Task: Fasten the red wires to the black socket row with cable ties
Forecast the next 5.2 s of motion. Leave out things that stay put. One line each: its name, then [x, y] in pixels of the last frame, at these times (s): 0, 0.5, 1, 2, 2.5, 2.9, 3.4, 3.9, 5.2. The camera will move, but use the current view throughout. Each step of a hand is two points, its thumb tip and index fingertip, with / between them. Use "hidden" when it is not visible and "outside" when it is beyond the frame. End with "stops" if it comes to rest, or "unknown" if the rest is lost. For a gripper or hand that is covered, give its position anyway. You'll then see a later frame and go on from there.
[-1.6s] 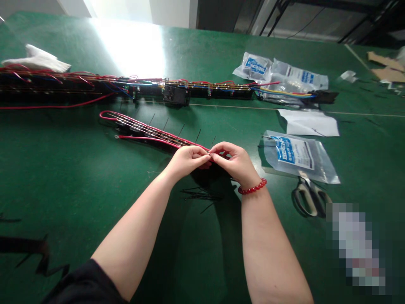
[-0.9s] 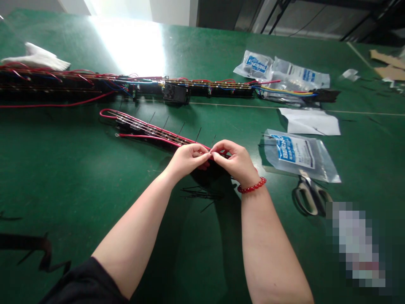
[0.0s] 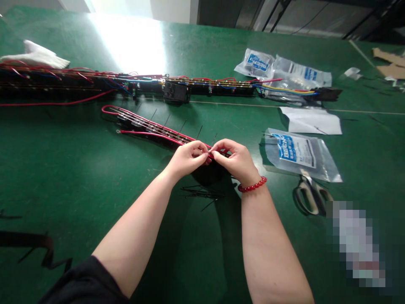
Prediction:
left hand: [211, 155]/[208, 154] [212, 155]/[208, 155] [213, 154]/[208, 153] [208, 156]/[208, 154] [207, 157]/[207, 154] [212, 153]/[210, 152] [212, 154]/[210, 154] [212, 154]/[209, 154] [201, 153]/[211, 147]

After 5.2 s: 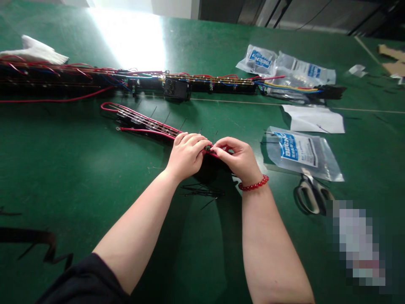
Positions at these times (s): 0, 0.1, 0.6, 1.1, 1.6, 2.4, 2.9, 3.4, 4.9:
short black socket row with looped red wires: [177, 138] [177, 138] [178, 138] [159, 145] [155, 147] stops
left hand: [201, 151]/[211, 145] [201, 150]/[211, 145] [202, 150]/[210, 142] [198, 143]/[200, 138] [202, 144]/[207, 144] [200, 145]/[206, 142] [201, 146]/[206, 142] [197, 144]/[202, 139] [197, 141]/[200, 142]
right hand: [213, 149]/[213, 150] [213, 149]/[213, 150] [213, 149]/[210, 149] [211, 148]/[207, 147] [208, 149]/[207, 150] [201, 146]/[203, 157] [204, 149]/[208, 159] [205, 149]/[208, 159] [203, 152]/[206, 162]

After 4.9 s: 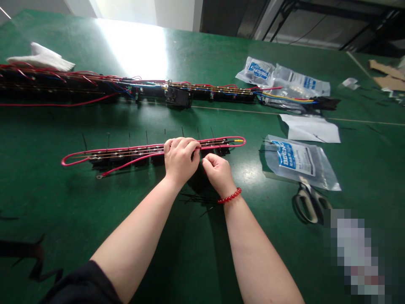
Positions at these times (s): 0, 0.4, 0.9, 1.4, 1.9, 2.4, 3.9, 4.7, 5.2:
left hand: [197, 148]/[200, 149] [198, 148]/[201, 148] [197, 148]/[201, 148] [197, 148]/[202, 148] [198, 147]/[202, 148] [199, 147]/[202, 149] [199, 149]/[201, 149] [195, 154]/[203, 147] [189, 152]/[196, 147]
right hand: [203, 159]/[206, 169] [204, 159]/[207, 169] [204, 161]/[208, 170] [204, 161]/[208, 170] [201, 159]/[204, 168] [203, 161]/[207, 170] [211, 153]/[212, 152] [209, 152]/[206, 149] [206, 153]/[206, 150]

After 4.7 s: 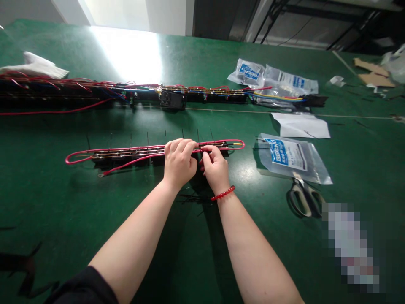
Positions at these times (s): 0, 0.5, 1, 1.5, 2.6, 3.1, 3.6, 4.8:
short black socket row with looped red wires: [159, 154] [159, 154] [169, 153] stops
left hand: [190, 154]/[198, 147] [184, 153]/[191, 148] [190, 154]/[197, 142] [184, 153]/[189, 140] [192, 152]/[191, 141] [192, 151]/[191, 144] stops

